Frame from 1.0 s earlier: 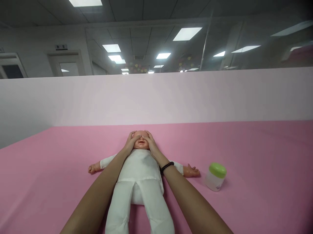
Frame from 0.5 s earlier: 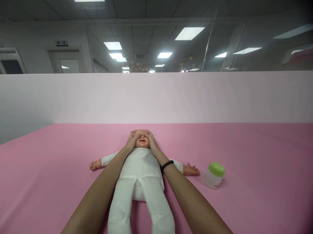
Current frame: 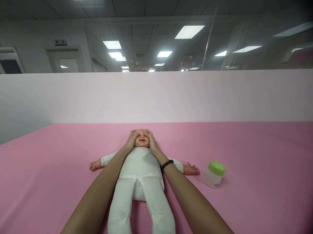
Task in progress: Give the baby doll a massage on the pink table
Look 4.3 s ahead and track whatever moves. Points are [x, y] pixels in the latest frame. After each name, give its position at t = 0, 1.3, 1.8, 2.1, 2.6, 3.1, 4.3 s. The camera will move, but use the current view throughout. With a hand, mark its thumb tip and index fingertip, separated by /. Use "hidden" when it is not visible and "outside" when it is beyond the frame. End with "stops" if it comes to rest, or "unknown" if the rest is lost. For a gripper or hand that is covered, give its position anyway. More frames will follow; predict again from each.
right hand: [146, 134]/[145, 129] [145, 134]/[145, 130] [144, 134]/[145, 130] [145, 134]/[145, 130] [144, 135]/[146, 128] [145, 145]/[147, 129] [143, 145]/[146, 129]

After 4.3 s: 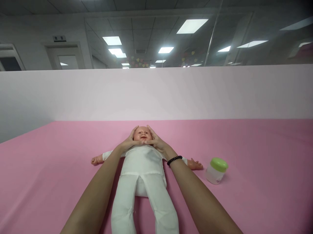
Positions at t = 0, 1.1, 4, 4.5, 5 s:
baby doll in white outfit: [143, 169] [143, 168] [142, 185] stops
left hand: [143, 142]/[138, 126] [143, 143]/[139, 126] [151, 138]/[163, 136] [148, 141]/[148, 131] [136, 154]/[135, 147]
right hand: [145, 142]/[148, 126] [145, 143]/[148, 126] [183, 149]/[183, 133] [142, 136]/[136, 134] [139, 156]/[147, 144]

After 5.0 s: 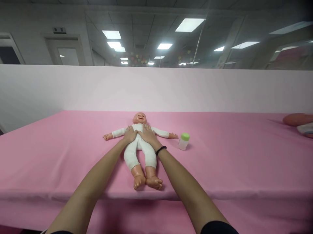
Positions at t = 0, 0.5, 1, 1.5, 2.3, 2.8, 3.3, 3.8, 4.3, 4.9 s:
left hand: [136, 130]/[135, 127] [138, 132]/[139, 127] [139, 132]/[142, 128] [139, 131]/[141, 131] [138, 132]/[139, 127] [139, 131]/[142, 130] [137, 132]/[139, 133] [137, 131]/[136, 126] [123, 134]/[124, 128] [120, 124]/[106, 120]
right hand: [139, 131]/[144, 124] [140, 131]/[140, 125] [140, 132]/[137, 127] [140, 131]/[139, 132] [139, 131]/[140, 126] [140, 132]/[136, 130] [140, 130]/[142, 133] [141, 130]/[145, 125] [157, 132]/[158, 130] [165, 123]/[175, 117]

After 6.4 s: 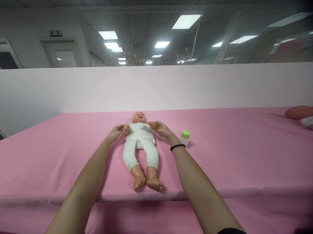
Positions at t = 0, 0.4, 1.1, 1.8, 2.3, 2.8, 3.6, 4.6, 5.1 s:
left hand: [127, 132]/[128, 126] [119, 126]/[119, 123] [117, 126]/[116, 124] [117, 127]/[114, 126] [132, 134]/[132, 127] [118, 126]/[115, 124] [117, 126]/[113, 127] unknown
right hand: [153, 130]/[151, 123] [162, 121]/[160, 118] [161, 121]/[159, 118] [163, 121]/[164, 121] [151, 135]/[150, 127] [167, 123]/[169, 121] [168, 123]/[169, 122] [173, 122]/[173, 124] [170, 118]/[171, 121]

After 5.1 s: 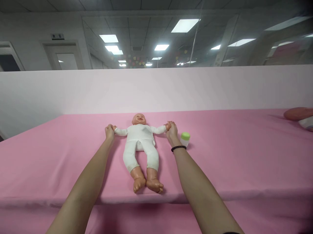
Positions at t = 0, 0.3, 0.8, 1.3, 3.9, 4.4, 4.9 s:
right hand: [170, 120]/[171, 122] [176, 119]/[173, 119] [174, 120]/[171, 120] [174, 120]/[171, 120] [171, 124]/[173, 126] [170, 123]/[174, 126] [156, 121]/[157, 123]

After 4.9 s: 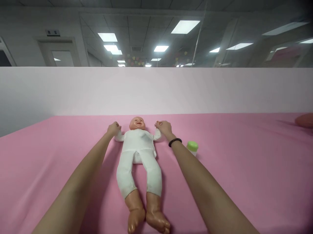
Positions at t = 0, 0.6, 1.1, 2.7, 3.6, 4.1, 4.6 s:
left hand: [120, 127]/[119, 127] [117, 139]/[119, 137] [118, 123]/[119, 121] [122, 127]/[120, 127] [121, 128]/[122, 128] [109, 129]/[105, 126] [106, 145]/[98, 148]
right hand: [156, 126]/[157, 128] [161, 138]/[158, 136] [153, 122]/[154, 121] [153, 124]/[154, 122] [153, 127]/[152, 128] [164, 128]/[163, 128] [164, 133]/[167, 133]

